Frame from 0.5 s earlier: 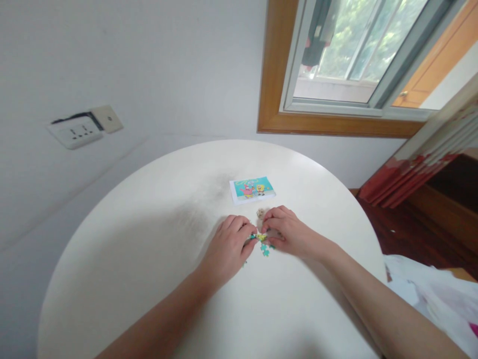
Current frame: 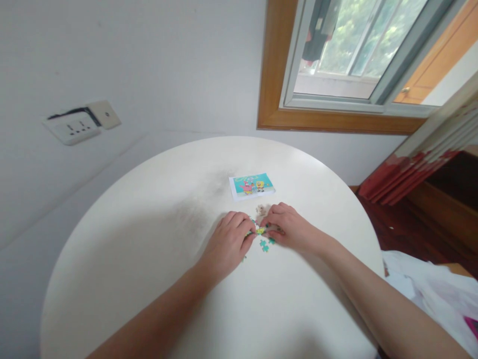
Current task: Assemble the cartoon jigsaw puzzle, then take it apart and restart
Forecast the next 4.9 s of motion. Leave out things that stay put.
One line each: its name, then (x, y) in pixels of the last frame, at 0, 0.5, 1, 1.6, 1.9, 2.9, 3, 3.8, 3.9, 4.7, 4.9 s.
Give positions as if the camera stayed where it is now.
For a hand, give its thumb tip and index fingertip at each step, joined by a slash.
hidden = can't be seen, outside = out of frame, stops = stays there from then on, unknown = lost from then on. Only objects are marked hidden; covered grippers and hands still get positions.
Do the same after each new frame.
pile of jigsaw puzzle pieces: (258, 231) (258, 232) (257, 229) (243, 234) (243, 234) (243, 234) (244, 234) (245, 232) (242, 232) (247, 219) (247, 221)
teal jigsaw edge section: hidden hidden hidden (216, 255) (216, 255) (216, 255) (216, 255) (216, 255) (218, 251) (237, 237) (238, 238)
left hand: (254, 234)/(255, 234) (256, 236)/(256, 235) (255, 234)/(256, 234) (228, 217)/(233, 215) (231, 223)/(234, 219) (224, 238)/(221, 227) (220, 252)/(221, 231) (205, 256)/(214, 242) (211, 251)/(215, 244) (234, 238)/(234, 234) (235, 241)/(234, 236)
right hand: (268, 234)/(261, 229) (268, 234)/(259, 228) (273, 225)/(267, 227) (281, 222)/(274, 217) (268, 225)/(263, 214) (265, 226)/(261, 222) (268, 223)/(262, 219) (261, 223)/(254, 221) (250, 234)/(244, 227) (246, 239)/(243, 236) (249, 239)/(246, 236)

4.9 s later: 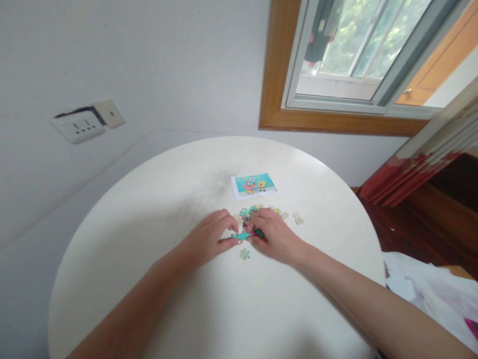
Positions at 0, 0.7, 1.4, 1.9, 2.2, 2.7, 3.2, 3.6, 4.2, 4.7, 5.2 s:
pile of jigsaw puzzle pieces: (249, 219) (250, 223) (249, 225) (253, 226) (255, 228) (257, 225) (255, 227) (257, 226) (257, 228) stops
left hand: (237, 239)/(236, 234) (238, 231)/(238, 234) (238, 223)/(239, 220) (241, 221)/(247, 212) (244, 222)/(245, 225) (235, 215)/(238, 212) (235, 220)/(239, 214) (231, 228)/(232, 223) (237, 221)/(243, 217) (248, 221)/(252, 216) (243, 219)/(246, 219)
right hand: (251, 238)/(248, 235) (256, 234)/(253, 232) (252, 223)/(246, 212) (258, 213)/(253, 213) (257, 214)/(250, 216) (270, 203)/(265, 204) (263, 214)/(256, 211) (278, 220)/(266, 211) (265, 212)/(264, 206) (256, 221)/(255, 221) (267, 211)/(258, 211)

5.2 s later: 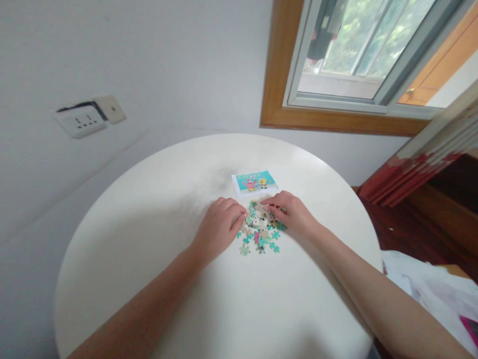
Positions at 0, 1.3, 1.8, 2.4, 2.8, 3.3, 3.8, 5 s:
left hand: (244, 214)/(246, 215) (257, 226)/(256, 223) (250, 218)/(253, 219) (255, 231)/(265, 224) (245, 221)/(256, 217) (241, 213)/(250, 210) (240, 213)/(249, 209) (240, 215)/(244, 218)
right hand: (267, 207)/(258, 207) (261, 223)/(260, 222) (270, 206)/(264, 205) (301, 205)/(289, 202) (290, 209)/(284, 209) (300, 214)/(295, 213) (281, 213)/(275, 205) (266, 211)/(261, 211)

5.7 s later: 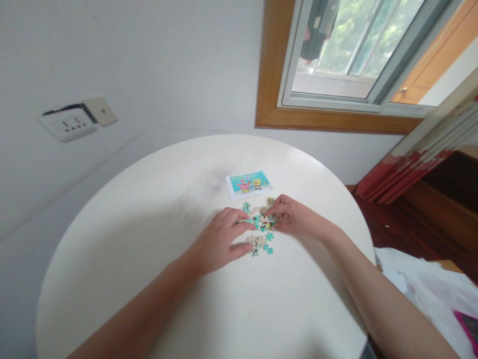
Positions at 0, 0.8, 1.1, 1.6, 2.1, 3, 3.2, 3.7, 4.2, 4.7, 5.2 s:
pile of jigsaw puzzle pieces: (258, 227) (257, 225) (257, 225) (259, 226) (262, 228) (223, 215) (203, 207) (177, 204) (174, 207) (161, 212) (161, 212)
face-down beige jigsaw piece: hidden hidden hidden hidden (279, 225) (276, 230) (276, 229) (222, 214) (205, 195) hidden hidden
left hand: (250, 244)/(255, 230) (243, 263)/(246, 214) (250, 249)/(249, 210) (250, 234)/(253, 213) (265, 248)/(260, 210) (258, 229)/(266, 223) (229, 223)/(238, 217) (199, 210)/(206, 203) (176, 197)/(183, 190) (221, 239)/(225, 215) (237, 273)/(236, 238)
right hand: (275, 229)/(265, 218) (288, 204)/(280, 196) (275, 209)/(262, 206) (277, 208)/(268, 209) (286, 219)/(279, 227) (289, 206)/(284, 213) (282, 225)/(276, 224) (229, 222)/(220, 224) (214, 197)/(206, 195) (279, 250)/(273, 221) unknown

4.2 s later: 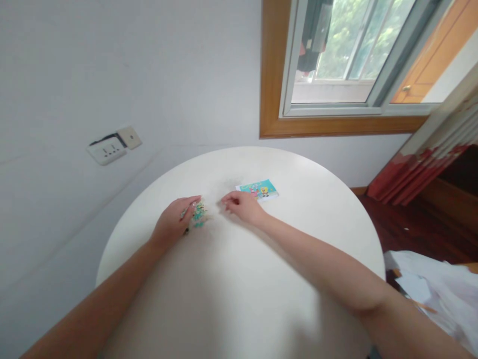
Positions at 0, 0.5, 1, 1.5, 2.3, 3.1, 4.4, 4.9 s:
pile of jigsaw puzzle pieces: (195, 214) (185, 219) (185, 219) (185, 219) (185, 219) (191, 217) (248, 235) (247, 235)
left hand: (195, 206)/(200, 200) (236, 241)/(238, 220) (252, 272)/(249, 241) (252, 273)/(249, 241) (251, 271)/(249, 240) (188, 214)/(191, 200) (245, 210)/(252, 211) (243, 216)/(252, 213)
right hand: (228, 204)/(220, 204) (288, 251)/(281, 224) unknown

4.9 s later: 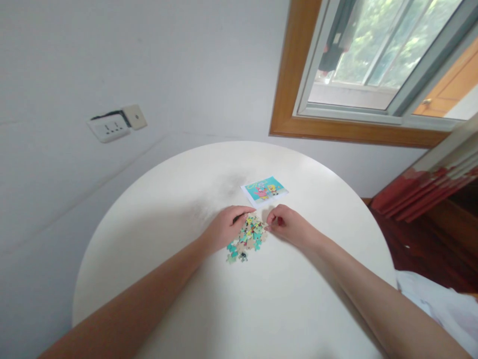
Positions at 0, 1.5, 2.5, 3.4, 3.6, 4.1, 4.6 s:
teal jigsaw piece: (269, 218) (289, 203) stops
teal jigsaw piece: hidden (258, 217) (295, 208) stops
right hand: (268, 228)/(267, 226) (261, 219)/(256, 221) (305, 204)/(298, 206) (260, 219)/(255, 212) (259, 221)/(255, 215) (300, 196)/(296, 198) (294, 200)/(286, 200)

